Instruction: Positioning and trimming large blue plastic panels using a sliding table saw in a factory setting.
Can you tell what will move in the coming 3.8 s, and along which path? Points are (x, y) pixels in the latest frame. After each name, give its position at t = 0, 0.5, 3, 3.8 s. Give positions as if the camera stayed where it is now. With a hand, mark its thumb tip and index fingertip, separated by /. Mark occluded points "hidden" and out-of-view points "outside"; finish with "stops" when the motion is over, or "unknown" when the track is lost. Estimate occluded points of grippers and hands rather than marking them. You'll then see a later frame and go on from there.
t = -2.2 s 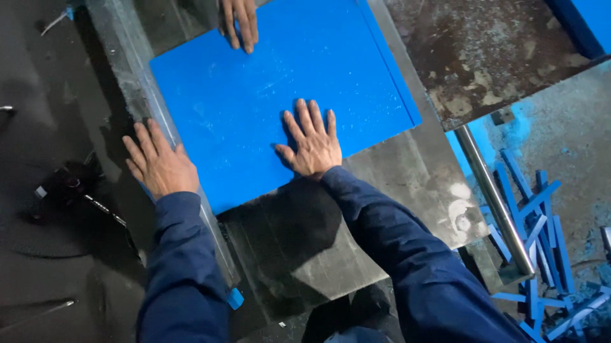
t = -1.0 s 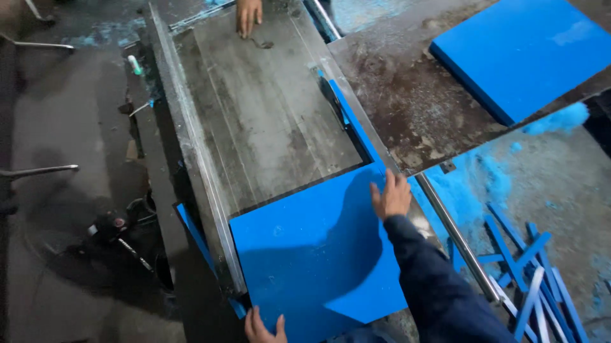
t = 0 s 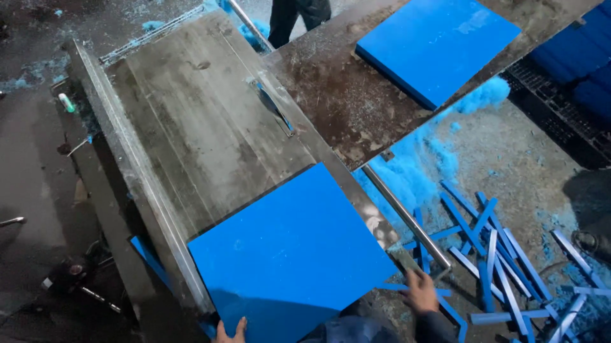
blue rectangular plastic panel: (286, 255) (288, 253) (524, 115) hidden
left hand: (244, 316)/(225, 313) (245, 314)/(226, 311) outside outside
right hand: (411, 273)/(416, 271) (387, 265)/(391, 262) outside outside

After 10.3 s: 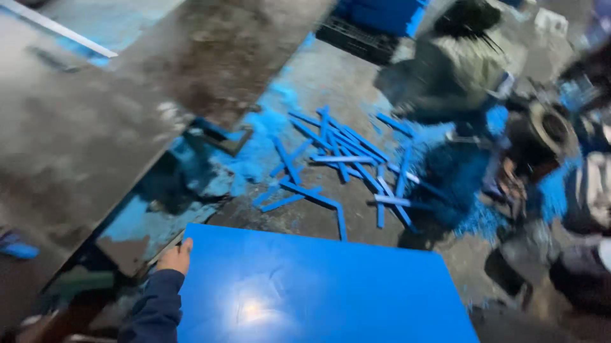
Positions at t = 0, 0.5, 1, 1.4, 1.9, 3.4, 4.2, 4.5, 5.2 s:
large blue plastic panel: (320, 295) (287, 164) (213, 43) outside outside stops
left hand: (191, 242)/(185, 253) (165, 287)/(164, 305) unknown

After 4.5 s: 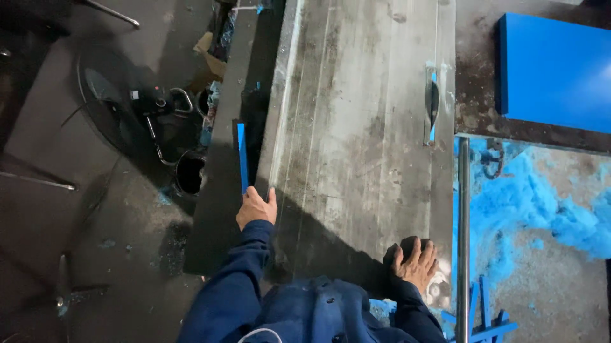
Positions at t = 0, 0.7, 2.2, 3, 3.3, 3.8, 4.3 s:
left hand: (272, 189)/(252, 193) (272, 192)/(252, 197) (267, 190)/(247, 197) (271, 184)/(251, 188) (272, 180)/(251, 183) (272, 178)/(252, 182) (271, 173)/(252, 177)
right hand: (397, 250)/(418, 238) (402, 245)/(421, 233) (396, 237)/(415, 225) (397, 237)/(417, 226) (397, 237)/(416, 226) (396, 235)/(416, 225) (397, 226)/(416, 215)

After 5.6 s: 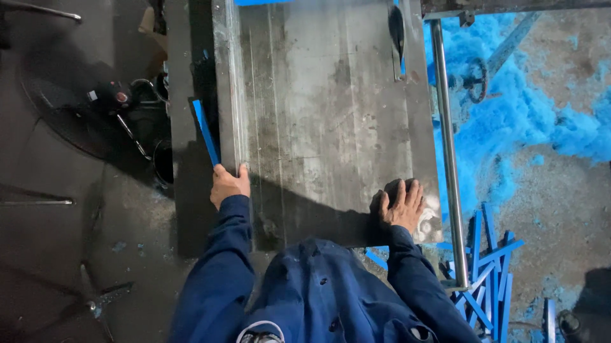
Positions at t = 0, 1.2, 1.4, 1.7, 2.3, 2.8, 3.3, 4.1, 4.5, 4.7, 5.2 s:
large blue plastic panel: (263, 2) (263, 2) (263, 2) (263, 2) (359, 7) (359, 1) (354, 5) (343, 12) (340, 12) (344, 7) (350, 1)
left hand: (242, 165)/(218, 169) (256, 175)/(237, 154) (294, 170)/(282, 150) (292, 172)/(279, 151) (286, 171)/(275, 147) (290, 170)/(277, 145) (291, 158)/(278, 139) (288, 142)/(275, 121) (290, 121)/(273, 101) (290, 90)/(277, 72) (296, 66)/(282, 46)
right hand: (383, 196)/(402, 181) (324, 185)/(328, 149) (317, 187)/(321, 153) (312, 120)/(329, 94) (327, 17)/outside (316, 25)/(334, 6) (308, 31)/(324, 12) (300, 39)/(315, 21) (299, 45)/(314, 26) (298, 49)/(311, 28) (301, 65)/(312, 41)

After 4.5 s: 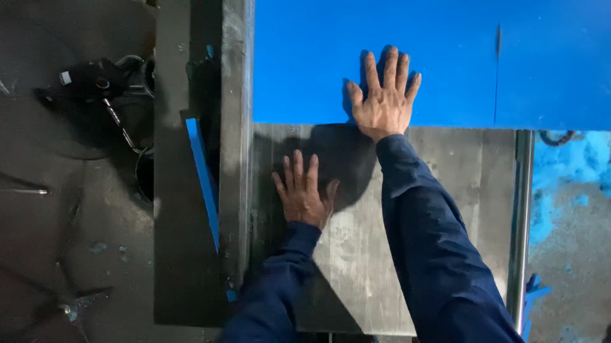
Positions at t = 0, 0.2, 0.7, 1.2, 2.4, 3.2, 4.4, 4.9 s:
large blue plastic panel: (430, 62) (436, 55) (454, 57) (393, 46) (430, 224) (512, 169) outside outside
left hand: (334, 181)/(312, 155) (336, 146)/(320, 122) (345, 114)/(326, 84) (341, 126)/(322, 94) (351, 252)/(323, 246) (424, 216)/(391, 206) (331, 285)/(314, 254) (322, 277)/(311, 241)
right hand: (350, 84)/(370, 53) (347, 87)/(365, 56) (353, 112)/(368, 78) (350, 124)/(365, 88) (524, 260)/(528, 266) outside (374, 283)/(381, 245) (358, 276)/(373, 232)

